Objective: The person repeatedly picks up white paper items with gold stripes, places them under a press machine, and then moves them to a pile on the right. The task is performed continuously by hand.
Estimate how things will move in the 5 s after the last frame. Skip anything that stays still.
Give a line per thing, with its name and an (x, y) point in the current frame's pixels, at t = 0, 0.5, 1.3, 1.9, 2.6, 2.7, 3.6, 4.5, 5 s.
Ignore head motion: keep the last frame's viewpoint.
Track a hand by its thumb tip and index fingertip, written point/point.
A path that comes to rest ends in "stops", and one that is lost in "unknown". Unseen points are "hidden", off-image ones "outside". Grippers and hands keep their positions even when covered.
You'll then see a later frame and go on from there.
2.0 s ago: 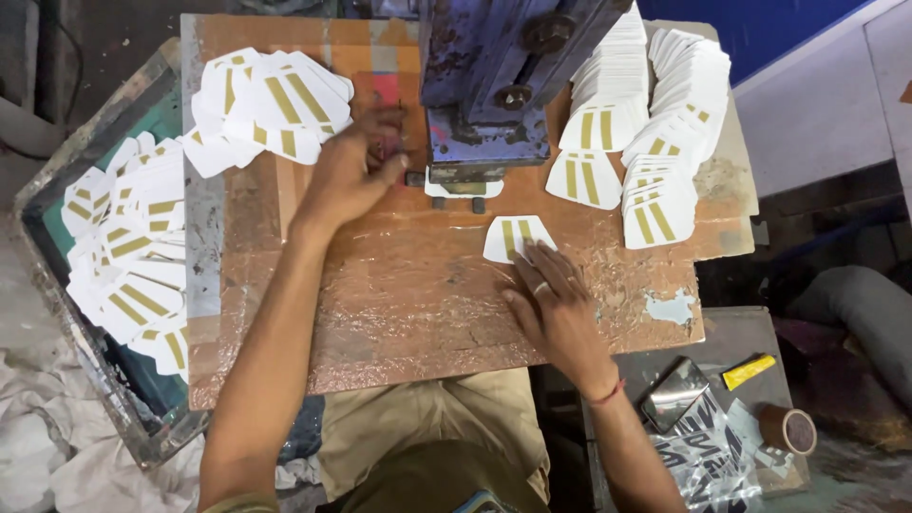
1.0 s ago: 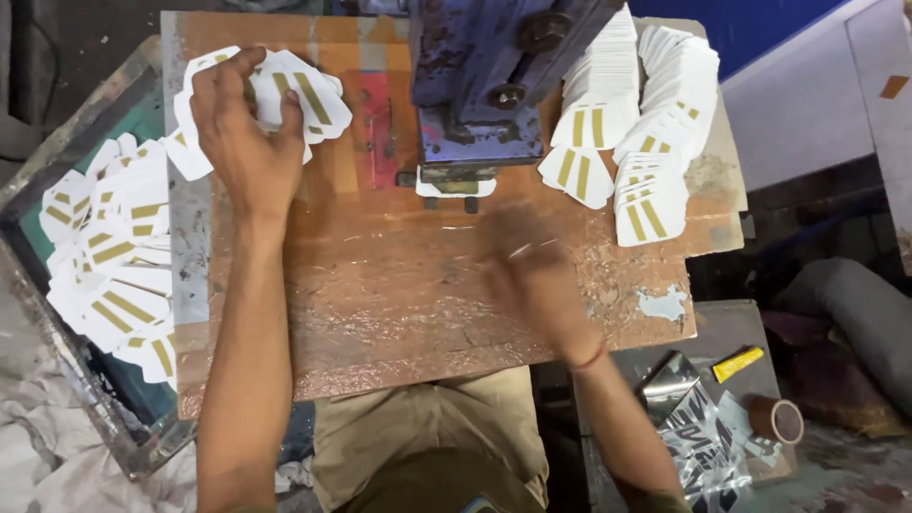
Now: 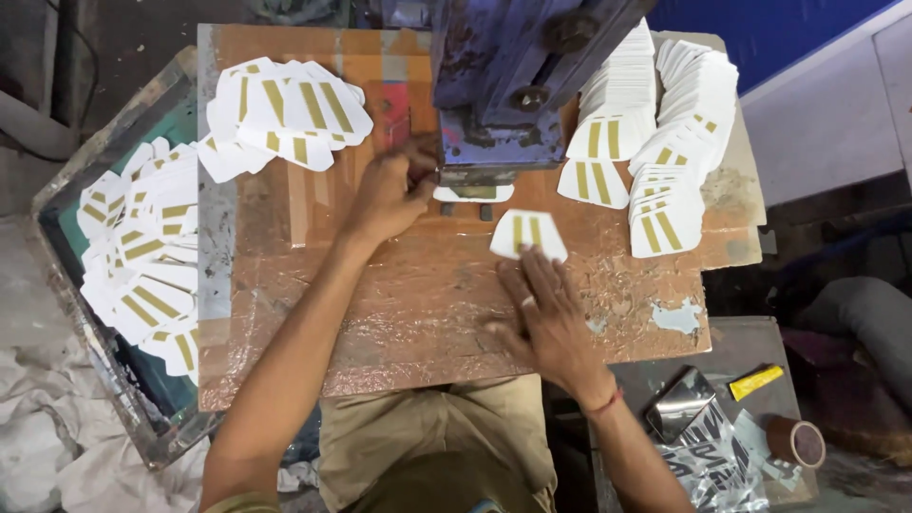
white paper with gold stripes: (475, 191) (322, 80) (309, 80) (309, 80) hidden hidden hidden hidden hidden
white paper with gold stripes: (527, 235) (481, 179) (483, 183) (424, 135) (329, 95) (336, 92) (309, 90) hidden hidden
white paper with gold stripes: (593, 182) (593, 182) (535, 237) (525, 168) (481, 186) (481, 186) (470, 173) hidden hidden
white paper with gold stripes: (665, 231) (665, 231) (665, 231) (665, 231) (667, 229) (654, 227) (525, 215) (458, 183) (458, 183)
loose pile of gold-striped papers: (282, 115) (282, 115) (282, 115) (282, 115) (282, 115) (282, 115) (282, 115) (221, 116) (147, 273)
left hand: (435, 178)/(435, 143) (301, 97)/(274, 51) (384, 114)/(371, 69) (403, 146)/(405, 133) (322, 104)/(306, 62) (328, 103)/(311, 62) (429, 167)/(432, 144) (323, 98)/(299, 72) (228, 283)/(202, 249)
right hand: (489, 322)/(506, 260) (435, 259)/(446, 207) (534, 268)/(535, 263) (477, 246)/(494, 187) (662, 260)/(666, 214) (658, 258)/(656, 222) (482, 302)/(503, 233) (485, 299)/(490, 255) (493, 275)/(500, 238)

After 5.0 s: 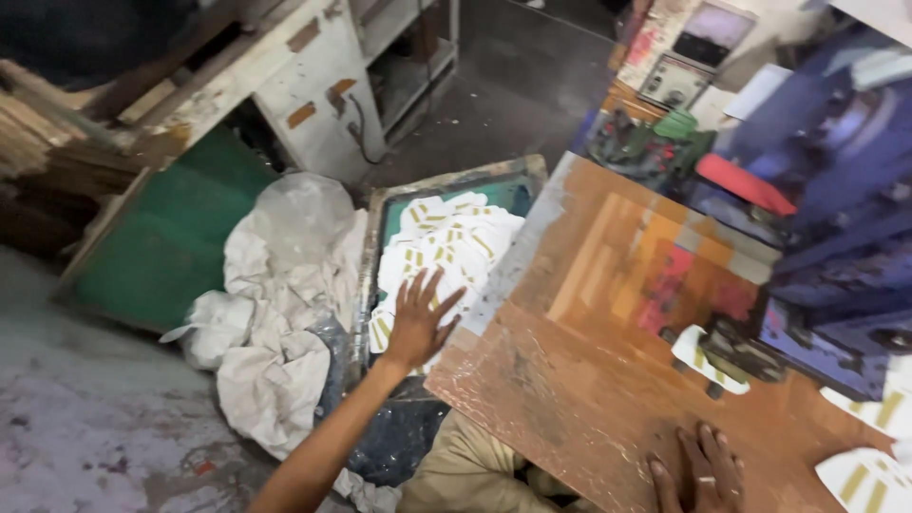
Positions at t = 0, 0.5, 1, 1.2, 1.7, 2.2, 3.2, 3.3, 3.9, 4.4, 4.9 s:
white paper with gold stripes: (710, 359) (710, 359) (710, 359) (732, 393) (724, 392) (724, 392) (679, 280) (667, 269) (639, 263) (680, 287) (680, 287)
white paper with gold stripes: (866, 482) (866, 482) (866, 482) (866, 482) (866, 482) outside (733, 397) (730, 397) (710, 392) (710, 392) (634, 263)
white paper with gold stripes: hidden hidden hidden hidden hidden hidden outside outside (887, 511) (735, 477) (716, 388)
left hand: (458, 319)/(464, 288) (459, 317)/(455, 283) (561, 236)/(559, 200) (657, 249)/(660, 213) (644, 274)/(661, 246) (642, 277)/(652, 248) (614, 261)/(623, 251) (610, 256)/(617, 225) (587, 264)/(599, 251) (663, 347)/(686, 315) (593, 256)/(602, 239)
right hand: (656, 466)/(684, 437) (662, 471)/(691, 445) (636, 456)/(672, 425) (631, 433)/(675, 392) (650, 479)/(690, 438) outside (648, 432)/(684, 391) (647, 428)/(681, 391) outside outside/(687, 486) (647, 428)/(677, 389)

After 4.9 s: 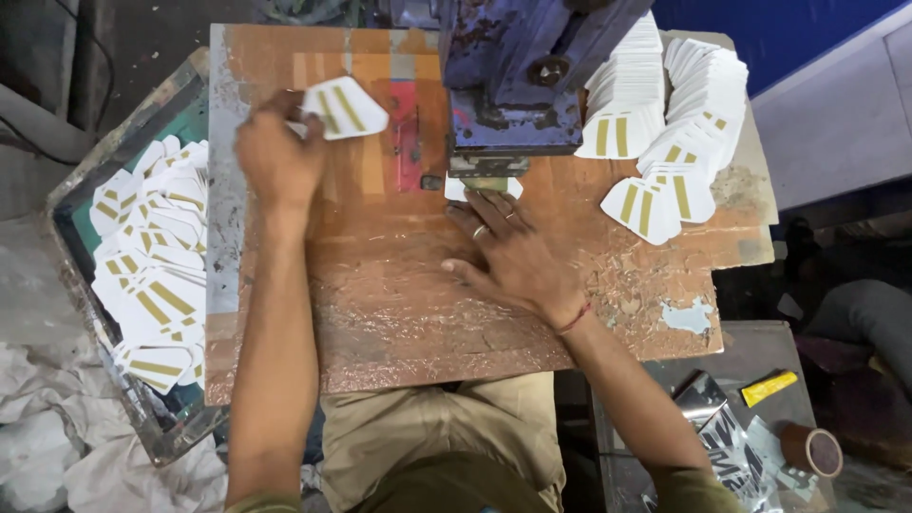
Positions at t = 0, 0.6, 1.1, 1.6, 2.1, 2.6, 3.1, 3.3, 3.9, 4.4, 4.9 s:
white paper with gold stripes: (345, 108) (329, 110) (310, 116) (310, 116) hidden hidden hidden hidden hidden hidden hidden
white paper with gold stripes: (483, 187) (480, 192) (480, 192) (415, 122) (313, 105) (310, 107) (310, 107) (310, 107) hidden hidden hidden
white paper with gold stripes: (640, 209) (642, 203) (518, 248) (493, 185) (481, 189) (481, 189) (461, 183) (366, 106) (332, 109) (311, 117) (311, 117)
white paper with gold stripes: hidden hidden (641, 206) (641, 206) (641, 206) (530, 245) (531, 198) (480, 187) (483, 191) (483, 191) (454, 175)
white paper with gold stripes: hidden hidden hidden hidden hidden (666, 194) (666, 194) (666, 194) (672, 197) (613, 221) (535, 207)
left hand: (309, 124)/(304, 98) (329, 137)/(325, 111) (416, 166)/(412, 152) (378, 130)/(385, 111) (321, 117)/(295, 75) (391, 144)/(403, 104) (431, 175)/(437, 149) (341, 119)/(340, 105) (342, 138)/(324, 103) (366, 128)/(351, 88) (434, 176)/(438, 157)
right hand: (446, 263)/(455, 209) (640, 222)/(641, 213) (499, 322)/(501, 274) (462, 259)/(470, 204) (560, 258)/(565, 227) (504, 297)/(514, 264) (483, 285)/(505, 215) (443, 268)/(454, 208) (665, 219)/(668, 193) (619, 244)/(621, 238) (485, 300)/(502, 231)

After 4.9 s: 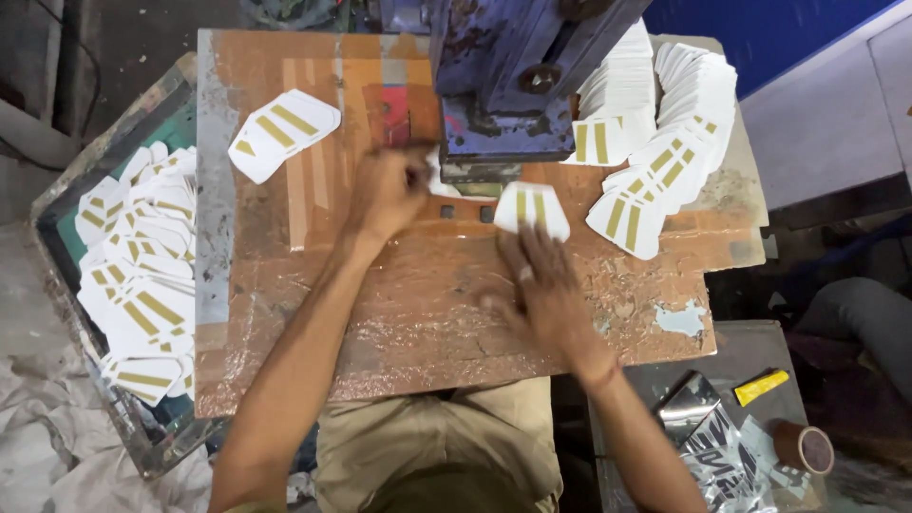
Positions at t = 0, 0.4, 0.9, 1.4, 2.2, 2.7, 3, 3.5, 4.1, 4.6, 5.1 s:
white paper with gold stripes: (449, 178) (296, 116) (311, 116) (295, 120) hidden hidden hidden hidden hidden hidden hidden
white paper with gold stripes: (532, 211) (465, 189) (474, 192) (474, 192) (319, 116) (327, 120) (327, 120) (327, 120) hidden hidden hidden
white paper with gold stripes: (626, 224) (626, 224) (627, 211) (510, 247) (479, 195) (479, 195) (479, 195) (407, 132) (333, 113) (325, 118) (325, 118)
white paper with gold stripes: hidden hidden hidden (630, 216) (630, 216) (599, 231) (518, 246) (498, 186) (477, 196) (477, 196) (470, 187)
white paper with gold stripes: hidden hidden hidden hidden hidden (641, 207) (641, 207) (641, 207) (638, 194) (513, 248) (531, 195)
left hand: (429, 179)/(433, 160) (297, 126)/(259, 75) (339, 126)/(311, 82) (410, 165)/(405, 115) (318, 130)/(291, 81) (351, 123)/(325, 81) (414, 160)/(409, 115) (379, 141)/(381, 124) (326, 125)/(307, 86) (387, 150)/(387, 111) (427, 181)/(432, 164)
right hand: (482, 305)/(498, 235) (426, 270)/(437, 211) (628, 230)/(630, 219) (484, 324)/(492, 277) (453, 294)/(461, 233) (591, 254)/(593, 240) (499, 308)/(509, 267) (460, 262)/(471, 198) (606, 216)/(617, 194) (508, 290)/(514, 262) (483, 284)/(500, 210)

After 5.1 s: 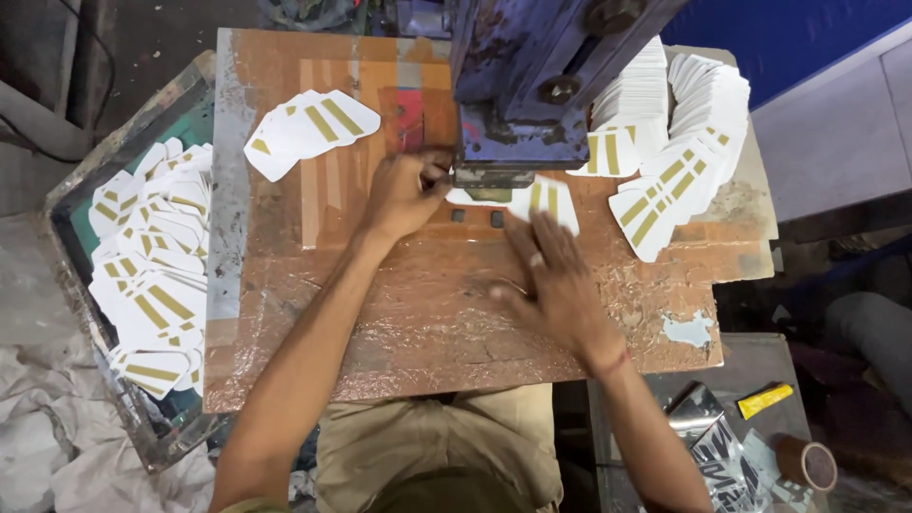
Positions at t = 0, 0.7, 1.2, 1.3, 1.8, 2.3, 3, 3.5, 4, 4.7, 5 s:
white paper with gold stripes: (482, 194) (331, 120) (338, 121) (338, 121) (338, 121) hidden hidden hidden hidden hidden hidden
white paper with gold stripes: (543, 204) (484, 197) (484, 197) (484, 197) (446, 162) (347, 129) (346, 126) (346, 126) hidden hidden hidden
white paper with gold stripes: (641, 222) (631, 207) (526, 259) (523, 252) (548, 204) (484, 206) (488, 209) (478, 199) (354, 121) (345, 121) (345, 121)
white paper with gold stripes: hidden hidden (660, 218) (660, 218) (660, 218) (660, 218) (542, 267) (543, 217) (491, 199) stops
white paper with gold stripes: hidden hidden hidden hidden hidden hidden (635, 241) (635, 241) (635, 241) (535, 259) (529, 263)
left hand: (438, 186)/(444, 170) (333, 127)/(308, 84) (376, 131)/(355, 84) (400, 147)/(401, 108) (427, 168)/(433, 157) (348, 143)/(324, 95) (389, 146)/(375, 102) (446, 190)/(454, 159) (337, 114)/(316, 72) (381, 134)/(372, 93) (443, 174)/(443, 124)
right hand: (492, 290)/(511, 217) (570, 252)/(596, 219) (524, 295)/(528, 277) (520, 285)/(528, 265) (492, 287)/(517, 228) (456, 282)/(470, 241) (543, 293)/(550, 292) (493, 304)/(512, 234) (462, 295)/(474, 238) (543, 291)/(550, 268) (488, 351)/(506, 289)

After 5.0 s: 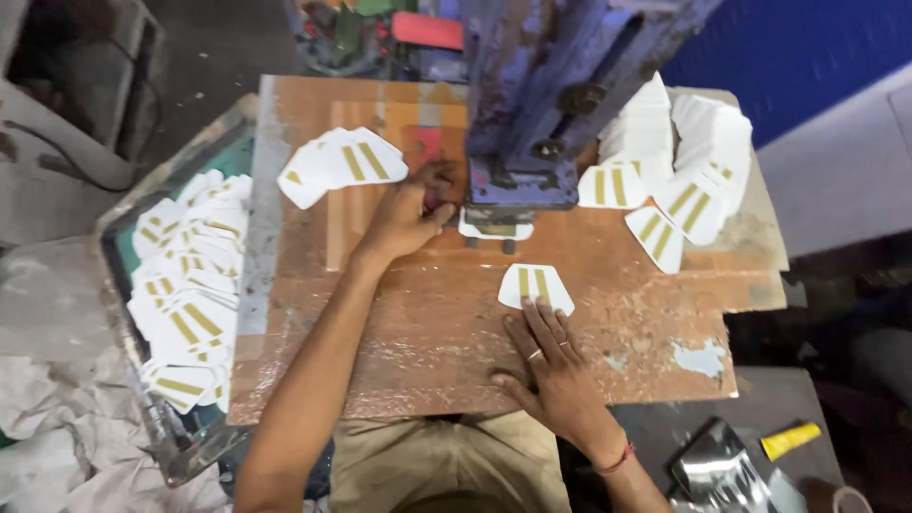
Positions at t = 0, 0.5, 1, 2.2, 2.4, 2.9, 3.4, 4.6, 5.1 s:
white paper with gold stripes: (496, 227) (354, 154) (369, 154) hidden hidden hidden hidden hidden hidden
white paper with gold stripes: (536, 289) (500, 227) (494, 227) (372, 157) (349, 154) (361, 157) stops
white paper with gold stripes: (656, 237) (656, 237) (656, 226) (500, 227) (495, 223) (502, 228) stops
fanned stack of gold-striped papers: (628, 164) (628, 164) (628, 164) (628, 164) (628, 164) (628, 164) (644, 173) (664, 222) (659, 236)
left hand: (455, 207)/(455, 162) (338, 159)/(334, 137) (370, 161)/(353, 125) (345, 156)/(340, 139) (336, 160)/(312, 121) (368, 164)/(349, 126) (368, 167)/(350, 132) (363, 160)/(343, 122) (371, 161)/(350, 127)
right hand: (498, 373)/(514, 314) (463, 295)/(476, 250) (623, 246)/(659, 208) (465, 294)/(471, 243) (454, 294)/(464, 247) (603, 180)/(641, 137) (621, 188)/(666, 144) (629, 246)/(670, 198) (561, 292)/(582, 309)

